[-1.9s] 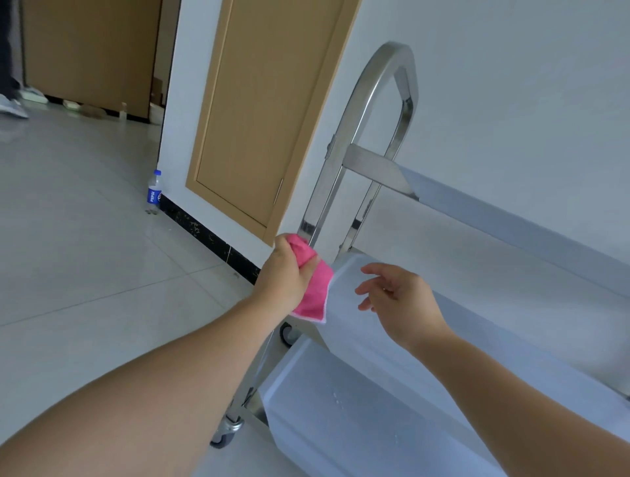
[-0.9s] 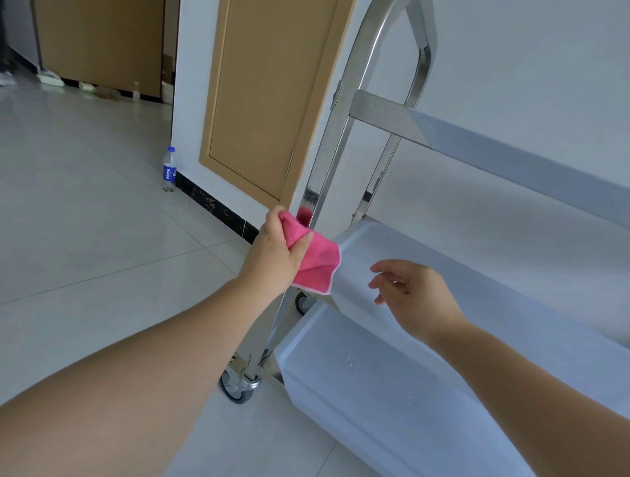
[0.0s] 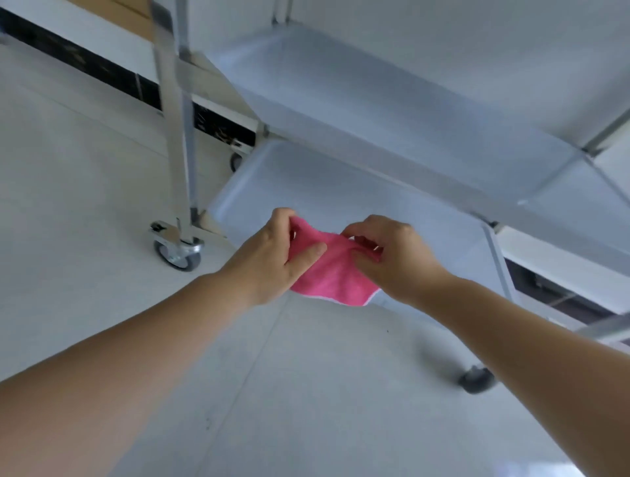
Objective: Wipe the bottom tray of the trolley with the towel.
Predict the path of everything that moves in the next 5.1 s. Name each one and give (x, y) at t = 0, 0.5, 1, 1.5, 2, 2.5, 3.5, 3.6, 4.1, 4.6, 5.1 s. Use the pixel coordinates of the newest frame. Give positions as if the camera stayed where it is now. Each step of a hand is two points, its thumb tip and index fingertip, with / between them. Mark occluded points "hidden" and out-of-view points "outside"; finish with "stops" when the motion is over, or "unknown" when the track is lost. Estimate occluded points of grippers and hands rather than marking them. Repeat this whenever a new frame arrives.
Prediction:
pink towel: (333, 266) (469, 270) (463, 308) (460, 302) (453, 299) (462, 295) (476, 229) (479, 234) (468, 290) (450, 279) (453, 222)
left hand: (324, 246)/(300, 224) (433, 238)/(427, 231) (420, 302)/(433, 302) (407, 285)/(412, 275) (404, 279)/(406, 277) (391, 280)/(394, 279) (393, 279)/(400, 268) (392, 279)/(399, 270) (390, 280)/(393, 277) (363, 273)/(358, 269) (343, 281)/(337, 266)
right hand: (363, 253)/(341, 239) (517, 275)/(496, 262) (479, 328)/(465, 324) (454, 326)/(440, 297) (450, 323)/(437, 295) (460, 304)/(447, 280) (478, 253)/(469, 219) (481, 262)/(472, 226) (459, 294)/(451, 274) (446, 280)/(435, 260) (446, 233)/(441, 214)

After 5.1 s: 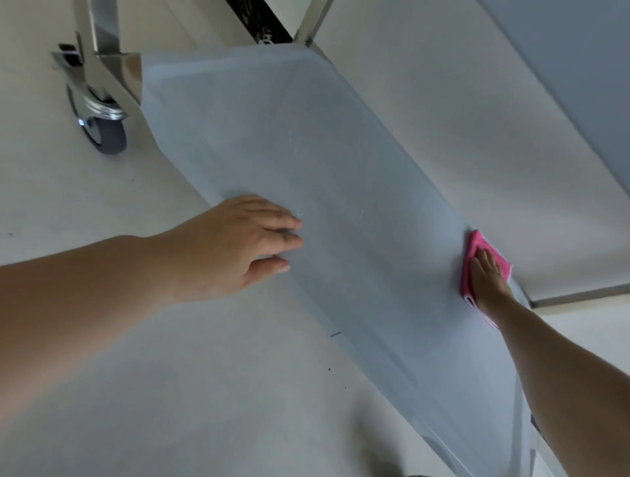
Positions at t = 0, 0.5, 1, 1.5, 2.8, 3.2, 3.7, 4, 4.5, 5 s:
pink towel: (484, 272) (448, 268) (378, 323) (385, 250) (349, 215) (308, 231) (336, 181) (382, 159) (371, 143) (253, 145)
left hand: (289, 263)/(296, 240) (283, 266)/(294, 242) (289, 260)/(302, 232) (240, 212)/(255, 184) (240, 207)/(255, 179) (225, 188)/(243, 165) (189, 162)/(208, 138) (186, 147)/(212, 129) (187, 152)/(214, 135) (185, 150)/(204, 118)
right hand: (468, 281)/(474, 256) (436, 264)/(439, 258) (366, 328)/(361, 279) (375, 250)/(374, 216) (335, 214)/(336, 185) (293, 226)/(297, 187) (324, 173)/(326, 148) (366, 180)/(372, 144) (353, 157)/(360, 124) (236, 141)/(238, 104)

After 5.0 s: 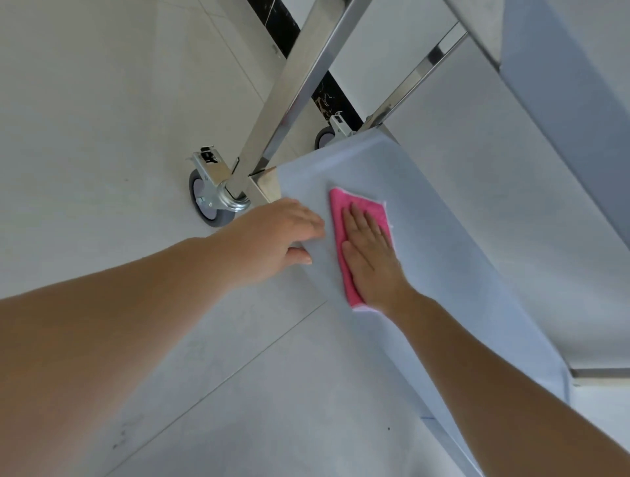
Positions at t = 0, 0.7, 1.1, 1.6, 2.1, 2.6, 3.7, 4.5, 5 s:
pink towel: (360, 245) (393, 205) (406, 180) (384, 151) (328, 181) (295, 215) (286, 214) (409, 368) (477, 455)
left hand: (314, 255)/(326, 225) (298, 233)/(310, 226) (297, 237)/(309, 224) (297, 240)/(308, 227) (290, 237)/(299, 229) (183, 273)/(206, 273) (234, 317)/(254, 314) (325, 425)/(334, 420) outside
right hand: (348, 242)/(348, 207) (375, 217)/(382, 181) (393, 178)/(400, 160) (369, 157)/(373, 130) (306, 193)/(306, 149) (268, 215)/(264, 170) (277, 256)/(253, 212) (391, 398)/(374, 362) outside/(444, 450)

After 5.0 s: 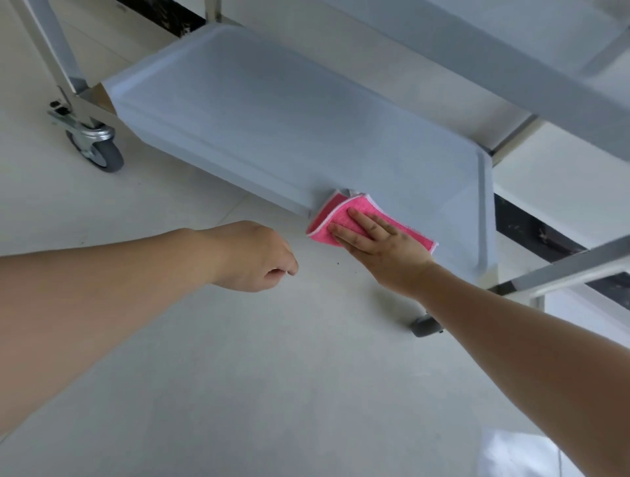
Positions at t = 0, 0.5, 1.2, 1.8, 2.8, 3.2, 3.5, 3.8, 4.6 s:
pink towel: (364, 226) (438, 263) (495, 312) (569, 310) outside (563, 301) (521, 308) (598, 288) (545, 220)
left hand: (287, 263)/(301, 266) (346, 273)/(356, 276) (472, 323)/(494, 285) (549, 274)/(553, 282) outside (592, 290)/(566, 266) (535, 308)/(526, 281) outside/(609, 258) (573, 200)/(557, 179)
right hand: (368, 255)/(336, 234) (447, 318)/(415, 271) (521, 329)/(493, 303) (571, 324)/(584, 316) outside outside outside/(626, 326) outside/(629, 314) (565, 267)/(598, 250)

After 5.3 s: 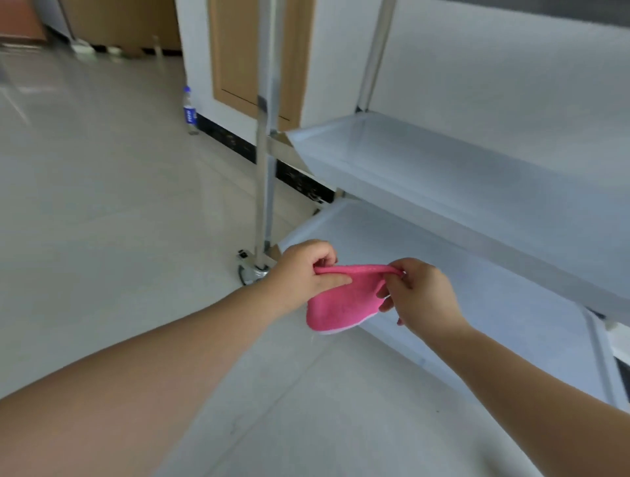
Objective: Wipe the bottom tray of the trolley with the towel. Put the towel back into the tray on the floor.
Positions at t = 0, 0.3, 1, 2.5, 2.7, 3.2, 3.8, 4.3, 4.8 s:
pink towel: (346, 295) (270, 229) (279, 175) (283, 171) (275, 176) (245, 86) hidden hidden hidden
left hand: (352, 281)/(331, 273) (268, 204)/(254, 202) (278, 161)/(245, 145) (284, 156)/(267, 136) (282, 166)/(260, 147) (242, 50)/(231, 68) unknown
right hand: (396, 281)/(381, 287) (313, 226)/(299, 227) (299, 186)/(302, 176) (307, 248)/(294, 246) (311, 247)/(298, 245) (257, 140)/(276, 78) unknown

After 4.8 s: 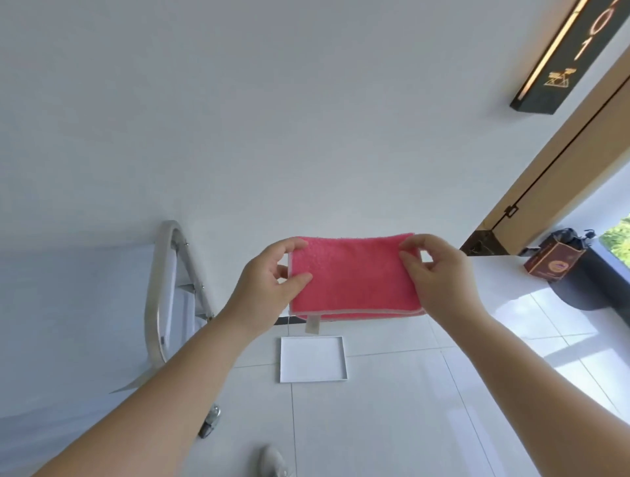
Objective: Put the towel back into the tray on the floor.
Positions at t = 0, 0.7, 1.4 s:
pink towel: (354, 277) (332, 292) (311, 357)
left hand: (308, 273)/(310, 245) (309, 300)/(307, 272) (294, 364)/(295, 346)
right hand: (405, 251)/(399, 249) (359, 298)/(352, 274) (328, 361)/(325, 346)

